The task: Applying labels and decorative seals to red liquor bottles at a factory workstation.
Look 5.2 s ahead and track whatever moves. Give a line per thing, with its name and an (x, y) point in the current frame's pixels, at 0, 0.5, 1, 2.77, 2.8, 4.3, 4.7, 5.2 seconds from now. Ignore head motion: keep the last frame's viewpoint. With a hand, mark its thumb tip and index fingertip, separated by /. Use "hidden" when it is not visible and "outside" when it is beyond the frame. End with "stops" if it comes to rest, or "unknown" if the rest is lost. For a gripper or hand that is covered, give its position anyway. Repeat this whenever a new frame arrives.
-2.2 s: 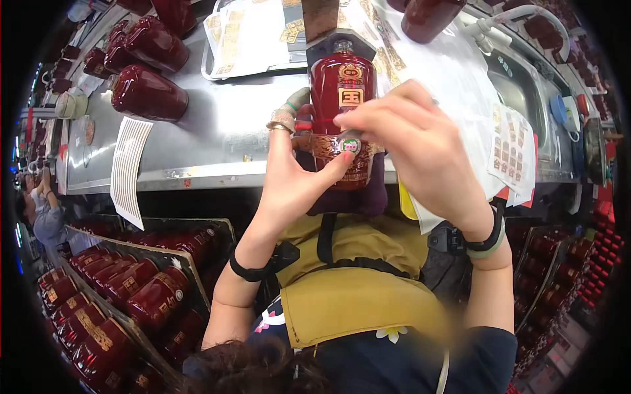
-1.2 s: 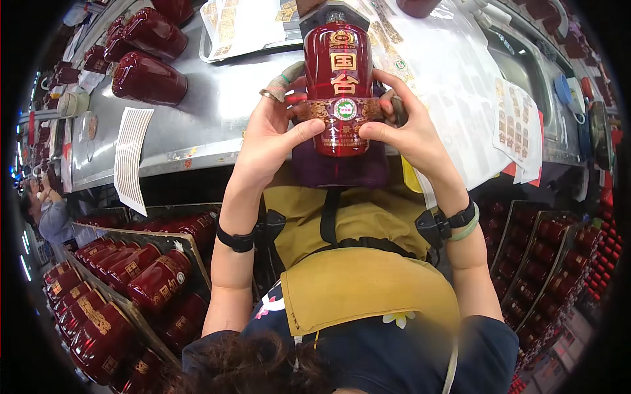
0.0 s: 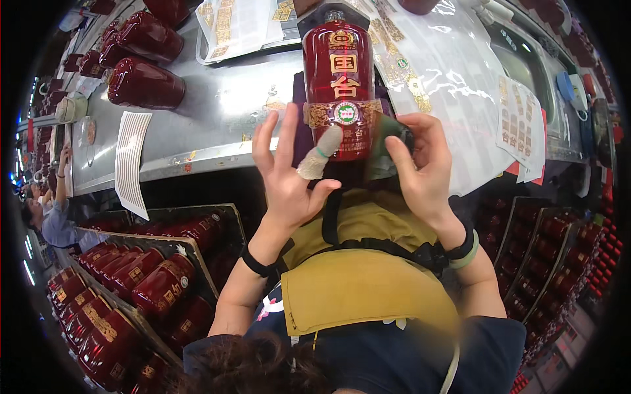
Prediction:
dark green scraper: (388, 146) (398, 119) (396, 116) (405, 110) (406, 111) (394, 113) (400, 111) (398, 120)
left hand: (345, 182)/(332, 134) (326, 127)/(303, 80) (326, 129)/(301, 80) (341, 148)/(310, 95) (339, 147)/(308, 94) (335, 151)/(310, 90) (334, 142)/(299, 81) (344, 153)/(303, 85)
right hand: (389, 139)/(399, 118) (361, 131)/(376, 107) (359, 134)/(374, 108) (364, 118)/(379, 77) (365, 115)/(379, 76) (400, 102)/(403, 89) (400, 105)/(403, 92) (407, 108)/(404, 94)

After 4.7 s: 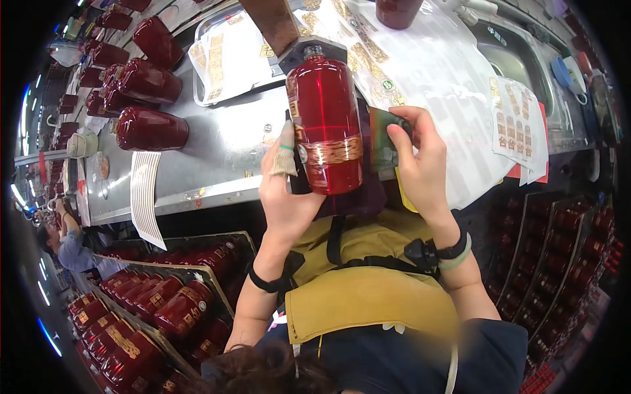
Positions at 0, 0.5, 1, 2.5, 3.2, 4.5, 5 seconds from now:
dark green scraper: (387, 136) (386, 146) (375, 153) (389, 120) (330, 99) (322, 215) (360, 143)
left hand: (328, 173)/(286, 122) (338, 182)/(292, 123) (355, 190)/(292, 113) (346, 181)/(320, 138) (349, 180)/(286, 133) (336, 179)/(296, 125) (335, 199)/(295, 123)
right hand: (387, 130)/(389, 116) (393, 133)/(389, 118) (381, 142)/(379, 126) (388, 121)/(388, 101) (357, 114)/(345, 101) (346, 205)/(329, 211) (374, 148)/(369, 144)

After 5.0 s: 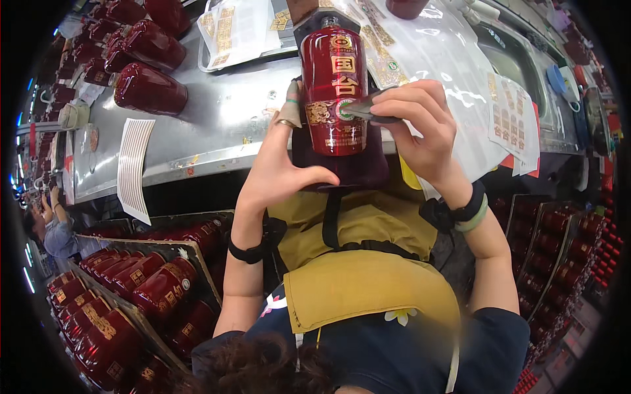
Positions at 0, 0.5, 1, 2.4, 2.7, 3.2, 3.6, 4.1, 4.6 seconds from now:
dark green scraper: (369, 109) (395, 122) (396, 109) (390, 115) (345, 157) (350, 110) (415, 66) (404, 85) (412, 71)
gold band label with round emblem: (340, 111) (341, 108) (337, 109) (342, 109) (341, 108) (322, 110) (338, 111) (330, 113) (321, 112)
left hand: (337, 167)/(302, 90) (322, 131)/(316, 103) (315, 130)/(314, 111) (324, 145)/(304, 107) (331, 158)/(315, 122) (332, 146)/(304, 98) (331, 146)/(339, 113) (332, 149)/(341, 102) (338, 148)/(345, 101)
right hand: (381, 116)/(379, 109) (389, 125)/(399, 115) (402, 109)/(401, 97) (370, 119)/(380, 96) (367, 159)/(357, 157) (363, 128)/(353, 119) (408, 69)/(416, 56) (396, 92)/(401, 75) (409, 68)/(420, 56)

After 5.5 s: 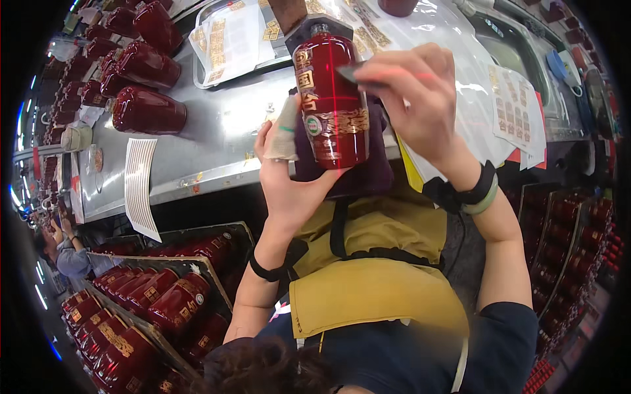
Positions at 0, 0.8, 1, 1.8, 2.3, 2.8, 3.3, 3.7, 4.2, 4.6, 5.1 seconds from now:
dark green scraper: (357, 77) (341, 163) (342, 183) (337, 115) (364, 140) (378, 143) (404, 127) (404, 124) (375, 167) (347, 137) (408, 52)
left hand: (342, 157)/(298, 100) (345, 157)/(298, 102) (339, 157)/(303, 106) (349, 156)/(308, 103) (333, 157)/(298, 101) (340, 161)/(317, 116) (323, 140)/(301, 100) (326, 143)/(304, 98) (320, 139)/(308, 104) (337, 156)/(315, 107) (318, 133)/(286, 87)
right hand: (367, 97)/(361, 90) (371, 161)/(356, 155) (369, 168)/(353, 164) (360, 127)/(351, 118) (371, 153)/(366, 146) (387, 151)/(387, 143) (401, 131)/(406, 119) (402, 130)/(406, 118) (385, 166)/(383, 158) (365, 137)/(358, 123) (405, 55)/(408, 39)

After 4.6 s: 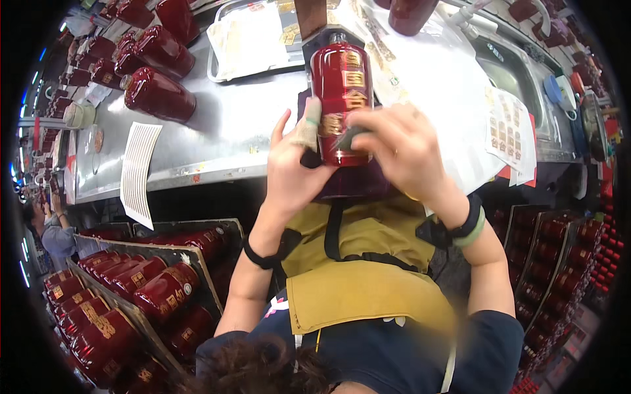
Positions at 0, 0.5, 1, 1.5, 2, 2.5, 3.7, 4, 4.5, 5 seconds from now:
dark green scraper: (350, 138) (411, 67) (417, 106) (427, 118) (420, 126) (415, 129) (396, 168) (412, 113) (384, 95) (391, 95)
gold band label with round emblem: (333, 124) hidden hidden hidden hidden hidden (320, 128) hidden hidden hidden
square gold character label: hidden hidden hidden hidden hidden hidden (320, 78) (353, 94) (343, 99) (344, 97)
left hand: (337, 159)/(322, 110) (322, 134)/(297, 88) (292, 40)/(289, 37) (289, 45)/(289, 38) (287, 43)/(283, 37) (295, 39)/(289, 30) (302, 61)/(305, 34) (345, 92)/(353, 53) (332, 86)/(319, 65) (310, 68)/(327, 73)
right hand: (366, 140)/(362, 126) (408, 69)/(412, 54) (421, 91)/(411, 81) (393, 114)/(402, 98) (383, 123)/(394, 111) (380, 125)/(389, 115) (359, 154)/(367, 137) (375, 103)/(382, 84) (349, 90)/(359, 67) (353, 86)/(364, 65)

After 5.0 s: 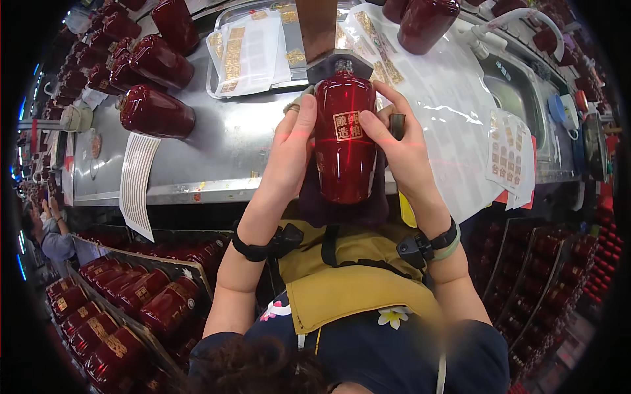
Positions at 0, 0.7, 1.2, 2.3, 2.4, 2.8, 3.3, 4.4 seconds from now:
dark green scraper: (396, 126) (398, 129) (398, 130) (399, 128) (400, 128) (387, 155) (370, 171) (398, 130)
left hand: (314, 98)/(332, 97) (335, 118)/(328, 96) (333, 115)/(326, 97) (326, 112)/(330, 103) (321, 108)/(329, 101) (324, 113)/(318, 93) unknown
right hand: (358, 118)/(371, 90) (360, 119)/(373, 90) (360, 117)/(372, 89) (362, 118)/(373, 89) (366, 114)/(373, 90) (391, 133)/(393, 118) (371, 154)/(376, 142) (368, 125)/(375, 121)

